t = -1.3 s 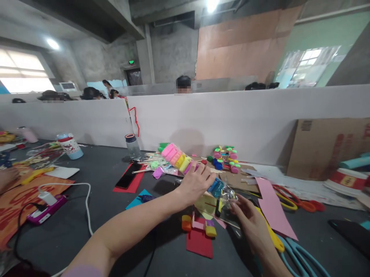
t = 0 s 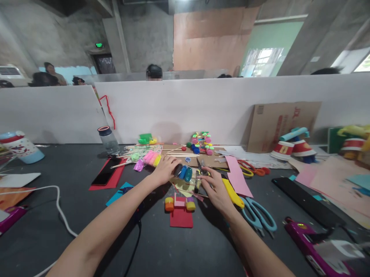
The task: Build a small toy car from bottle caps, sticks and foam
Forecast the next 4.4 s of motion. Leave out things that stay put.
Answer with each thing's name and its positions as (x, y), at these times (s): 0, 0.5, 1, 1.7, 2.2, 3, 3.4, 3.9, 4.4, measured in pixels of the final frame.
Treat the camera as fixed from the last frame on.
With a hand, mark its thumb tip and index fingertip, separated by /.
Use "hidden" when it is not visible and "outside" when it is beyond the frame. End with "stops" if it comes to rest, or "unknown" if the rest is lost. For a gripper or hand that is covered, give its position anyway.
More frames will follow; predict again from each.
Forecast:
long pack of multicolored clay: (171, 165) (166, 169) (159, 168) (160, 168) (160, 167) (161, 168) (157, 164) (154, 150) (151, 147)
left hand: (180, 171)/(182, 163) (154, 150)/(154, 141) (171, 171)/(172, 163) (172, 174)/(173, 167) (173, 175)/(174, 167) (160, 160)/(159, 153) (131, 142)/(128, 138) (104, 133)/(105, 129) (99, 132)/(101, 129)
right hand: (199, 180)/(199, 172) (202, 185)/(190, 177) (197, 175)/(187, 170) (195, 175)/(187, 175) (196, 174)/(187, 173) (188, 184)/(186, 167) (173, 176)/(171, 162) (167, 154)/(166, 146) (146, 143)/(147, 140)

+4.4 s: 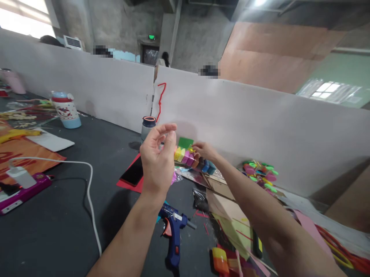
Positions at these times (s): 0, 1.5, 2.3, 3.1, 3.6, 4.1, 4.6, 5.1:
long pack of multicolored clay: (194, 160) (207, 171) stops
bag of dark green clay: hidden (216, 175) (287, 257) (315, 255) (324, 271) (317, 263) (309, 252) (293, 238)
left hand: (173, 131)/(177, 128) (229, 163)/(225, 164) (362, 250)/outside outside/(352, 273) unknown
right hand: (188, 151)/(188, 148) (226, 181)/(221, 169) outside outside unknown

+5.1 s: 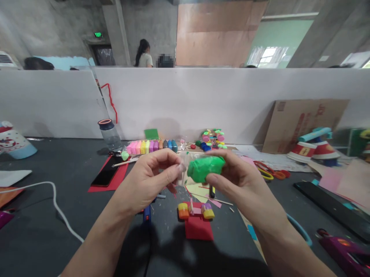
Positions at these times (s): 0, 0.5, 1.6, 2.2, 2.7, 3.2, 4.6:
bag of dark green clay: (203, 168) (192, 163) (191, 159) (189, 161) (187, 167) stops
left hand: (185, 166)/(183, 171) (195, 170)/(195, 177) (188, 168)/(188, 178) (185, 166)/(185, 174) (190, 151)/(190, 157) (189, 154)/(190, 161) (190, 153)/(187, 160)
right hand: (203, 170)/(203, 159) (195, 167)/(201, 182) (199, 171)/(207, 184) (204, 168)/(203, 176) (197, 171)/(191, 168) (190, 176)/(186, 166) (194, 175)/(195, 176)

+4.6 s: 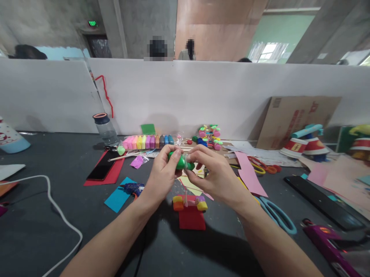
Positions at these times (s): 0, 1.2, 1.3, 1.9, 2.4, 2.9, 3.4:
bag of dark green clay: (181, 162) (172, 153) (172, 153) (173, 154) (170, 155) (157, 164) (144, 163)
left hand: (184, 147)/(182, 154) (172, 142)/(171, 145) (173, 142)/(172, 145) (176, 143)/(174, 146) (188, 153)/(180, 147) (164, 152)/(162, 148) (190, 149)/(196, 165)
right hand: (189, 168)/(189, 169) (195, 161)/(188, 161) (196, 163)/(186, 162) (198, 165)/(182, 150) (194, 160)/(182, 150) (190, 157)/(187, 159) (190, 153)/(185, 153)

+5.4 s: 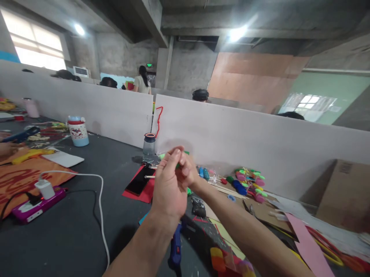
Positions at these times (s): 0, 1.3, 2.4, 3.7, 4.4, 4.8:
bag of light green clay: hidden (262, 235) (272, 243) (260, 229) (253, 224) (257, 223)
left hand: (180, 147)/(181, 148) (271, 217)/(244, 222) (271, 236)/(249, 233) (263, 210)/(248, 223) (270, 215)/(255, 229) (273, 213)/(251, 226)
right hand: (176, 167)/(173, 158) (290, 236)/(286, 235) (301, 237)/(294, 240) (292, 235)/(294, 241) (264, 236)/(263, 235) (270, 231)/(272, 233)

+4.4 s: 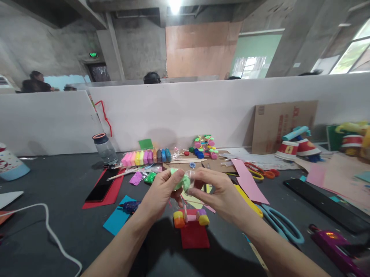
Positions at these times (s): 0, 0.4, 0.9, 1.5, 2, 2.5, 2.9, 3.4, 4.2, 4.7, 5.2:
bag of light green clay: (182, 181) (182, 178) (182, 176) (158, 176) (154, 181) (147, 188) stops
small light green clay piece: hidden hidden (194, 177) (202, 165) (200, 175) (203, 175) (206, 176) (199, 211) (189, 267) hidden hidden
left hand: (186, 168)/(185, 183) (185, 166)/(180, 183) (185, 166)/(183, 183) (164, 175)/(161, 170) (169, 160)/(170, 161) (186, 174)/(187, 168) (184, 168)/(185, 174) (173, 161)/(177, 172) (192, 185)/(199, 178) (173, 175)/(183, 164) (171, 174)/(185, 163)
right hand: (187, 186)/(186, 186) (191, 180)/(191, 181) (192, 179)/(194, 181) (202, 167)/(197, 159) (198, 171)/(192, 166) (196, 173)/(187, 169) (195, 170)/(191, 174) (188, 215)/(186, 225) (208, 235)/(196, 225) (162, 261)/(156, 189) (179, 220)/(167, 161)

